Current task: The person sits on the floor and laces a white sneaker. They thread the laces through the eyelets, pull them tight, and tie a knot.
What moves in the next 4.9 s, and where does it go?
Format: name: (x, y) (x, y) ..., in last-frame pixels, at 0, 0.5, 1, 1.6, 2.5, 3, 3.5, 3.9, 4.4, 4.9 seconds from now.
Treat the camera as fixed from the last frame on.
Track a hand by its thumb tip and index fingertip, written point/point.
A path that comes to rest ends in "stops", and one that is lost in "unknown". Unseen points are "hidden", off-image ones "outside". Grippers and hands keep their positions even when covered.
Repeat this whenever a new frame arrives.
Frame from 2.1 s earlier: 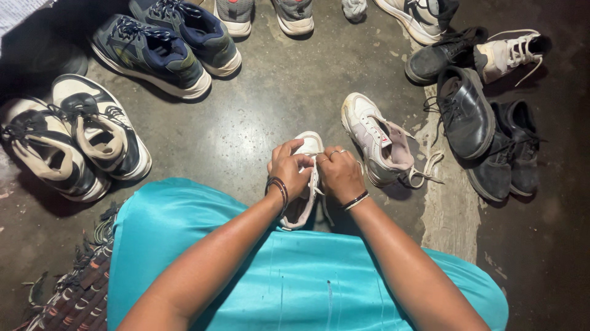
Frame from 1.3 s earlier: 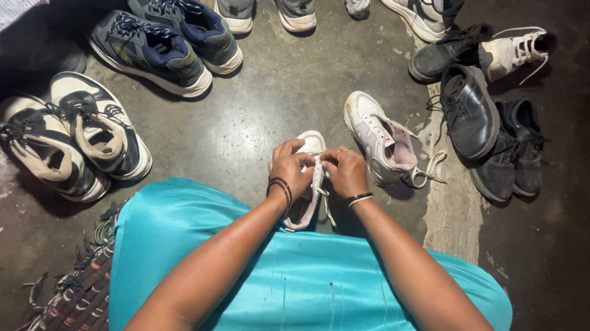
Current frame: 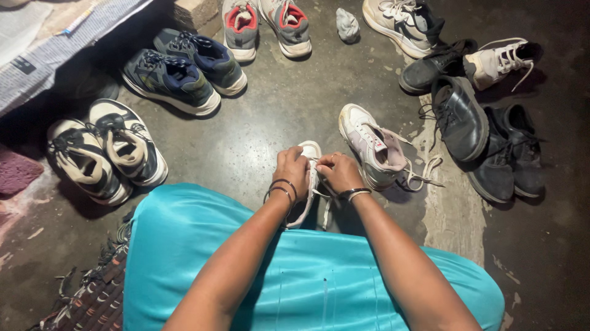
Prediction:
white sneaker: (306, 184) (306, 183) (303, 182) (300, 181) (304, 176) (305, 177) (303, 178) (303, 180) (294, 182) (295, 177)
white shoelace: (317, 166) (317, 167) (320, 166) (322, 161) (317, 157) (317, 157) (317, 161) (316, 160) (303, 164) (312, 158)
left hand: (309, 173)/(307, 167) (309, 171)/(309, 167) (302, 170)/(304, 159) (303, 164)/(302, 158) (308, 167)/(305, 164) (309, 166)/(307, 160) (305, 169)/(302, 168) (303, 181)/(299, 179) (302, 190)/(289, 162) (304, 183)/(287, 146)
right hand: (320, 169)/(321, 165) (318, 168)/(319, 164) (323, 161)/(331, 157) (316, 170)/(324, 180) (315, 170)/(314, 155) (314, 167)/(319, 168) (319, 167)/(325, 165) (320, 165)/(326, 164) (301, 178)/(299, 170) (295, 178)/(293, 174)

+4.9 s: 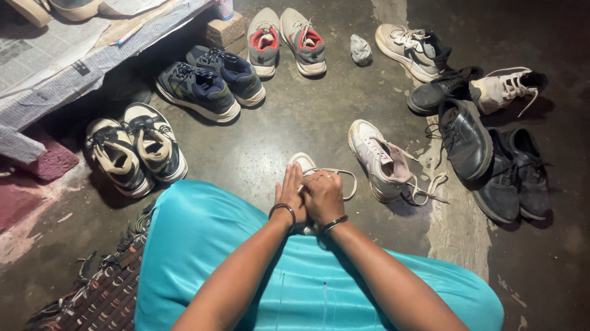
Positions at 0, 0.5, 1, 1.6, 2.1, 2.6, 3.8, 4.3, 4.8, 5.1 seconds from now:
white sneaker: (303, 191) (312, 195) (313, 193) (305, 193) (300, 190) (298, 183) (315, 195) stops
white shoelace: (319, 171) (328, 170) (353, 178) (316, 179) (311, 177) (299, 188) (392, 157) (381, 179) (355, 174) (340, 178)
left hand: (312, 198)/(298, 163) (330, 222)/(300, 166) (328, 217)/(296, 162) (302, 193)/(289, 162) (317, 196)/(290, 163) (321, 202)/(289, 165) (303, 192)/(288, 168) (342, 183)/(336, 171) (351, 157)/(347, 155) (336, 158)/(333, 153)
right hand: (303, 188)/(300, 184) (357, 159)/(349, 161) (425, 126)/(423, 130) (310, 188)/(317, 186) (304, 186)/(309, 185) (274, 222)/(284, 222) (526, 123)/(518, 117) (480, 128)/(423, 111) (366, 158)/(360, 150) (340, 167)/(338, 158)

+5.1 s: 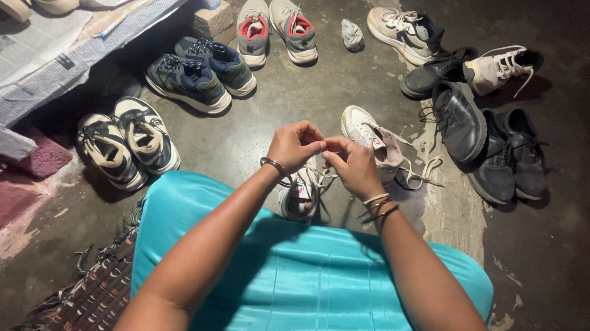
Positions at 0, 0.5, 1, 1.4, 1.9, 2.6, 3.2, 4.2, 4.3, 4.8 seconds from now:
white sneaker: (301, 187) (291, 181) (285, 178) (287, 182) (288, 183) (286, 183) (284, 187) (289, 187) stops
white shoelace: (325, 165) (311, 172) (296, 173) (292, 175) (292, 176) (291, 177) (293, 181) (300, 173) (298, 170) (330, 150)
left hand: (322, 145)/(318, 140) (294, 187)/(277, 161) (286, 183)/(278, 160) (279, 178)/(273, 160) (281, 178)/(276, 163) (282, 181)/(285, 170) (287, 192)/(289, 182) (284, 191)/(286, 176) (284, 191)/(287, 171) (282, 184)/(280, 166)
right hand: (325, 154)/(323, 145) (320, 159)/(318, 155) (299, 173)/(300, 168) (294, 178)/(296, 178) (294, 179)/(296, 179) (294, 179)/(296, 178) (297, 179)/(300, 177) (307, 150)/(306, 151) (308, 150)/(306, 151) (430, 106)/(429, 105)

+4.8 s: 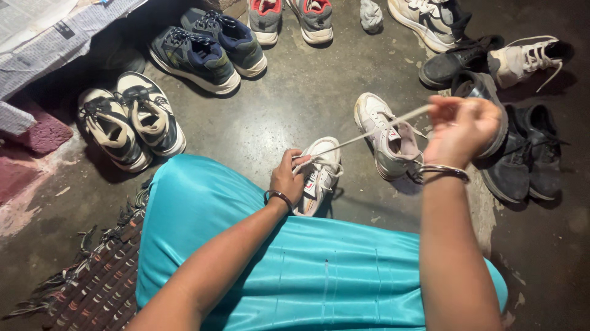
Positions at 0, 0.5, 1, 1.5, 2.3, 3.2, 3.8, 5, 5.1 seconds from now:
white sneaker: (316, 177) (316, 178) (313, 180) (317, 179) (299, 167) (306, 171) (308, 174) stops
white shoelace: (355, 140) (354, 152) (318, 165) (327, 153) (358, 144) (347, 168) (322, 167) stops
left hand: (299, 173)/(299, 154) (303, 172)/(301, 154) (304, 174)/(302, 156) (304, 172)/(302, 159) (286, 159)/(280, 148) (298, 168)/(305, 156) (310, 172)/(313, 165) (313, 177)/(317, 167) (314, 177)/(317, 167)
right hand: (473, 98)/(472, 97) (426, 120)/(424, 117) (328, 163)/(327, 157) (358, 136)/(361, 132) (456, 137)/(455, 136) (390, 137)/(386, 132) (329, 169)/(329, 164) (325, 169)/(323, 163) (326, 169)/(324, 163)

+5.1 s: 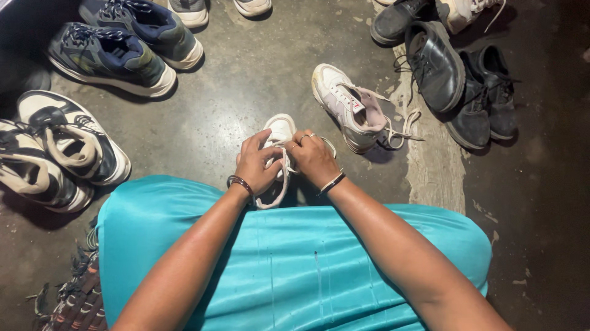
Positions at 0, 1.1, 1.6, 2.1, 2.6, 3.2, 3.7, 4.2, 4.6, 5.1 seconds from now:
white shoelace: (289, 154) (287, 151) (282, 147) (288, 144) (290, 147) (300, 128) (289, 137) (279, 137) (277, 137) (268, 135)
left hand: (280, 164)/(282, 152) (280, 166)/(281, 150) (278, 158)/(278, 152) (277, 154)/(274, 146) (277, 152)/(274, 144) (274, 150)/(272, 142) (276, 149)/(272, 140) (272, 148)/(267, 145) (267, 144)/(265, 141) (237, 131)/(240, 131)
right hand: (291, 155)/(288, 148) (288, 150)/(289, 145) (288, 151)/(287, 146) (293, 148)/(296, 141) (297, 155)/(296, 142) (326, 116)/(323, 108) (295, 138)/(293, 119) (276, 172)/(285, 158) (284, 152)/(290, 160) (287, 152)/(293, 158)

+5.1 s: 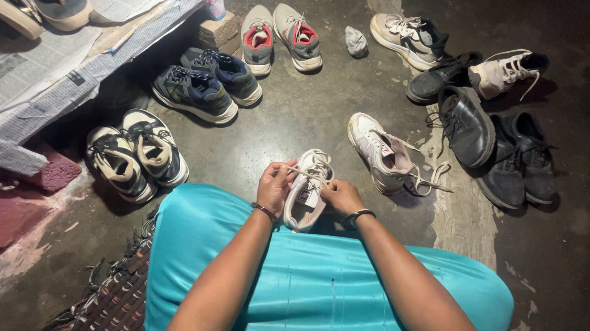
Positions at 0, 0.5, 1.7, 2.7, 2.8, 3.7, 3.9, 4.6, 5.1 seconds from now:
white shoelace: (310, 173) (287, 173) (305, 179) (278, 176) (278, 175) (330, 176) (345, 169) (343, 186) (340, 196)
left hand: (284, 166)/(286, 167) (231, 135)/(230, 138) (295, 183)/(291, 183) (245, 167)/(241, 168) (246, 165)/(241, 165) (350, 151)/(343, 143) (327, 140)/(321, 140) (343, 159)/(348, 153) (311, 167)/(310, 158)
right hand: (324, 191)/(329, 197) (324, 193)/(330, 198) (318, 188)/(326, 197) (320, 189)/(326, 199) (321, 189)/(326, 200) (344, 165)/(341, 155) (373, 145)/(373, 144) (353, 159)/(347, 148) (346, 163)/(343, 161)

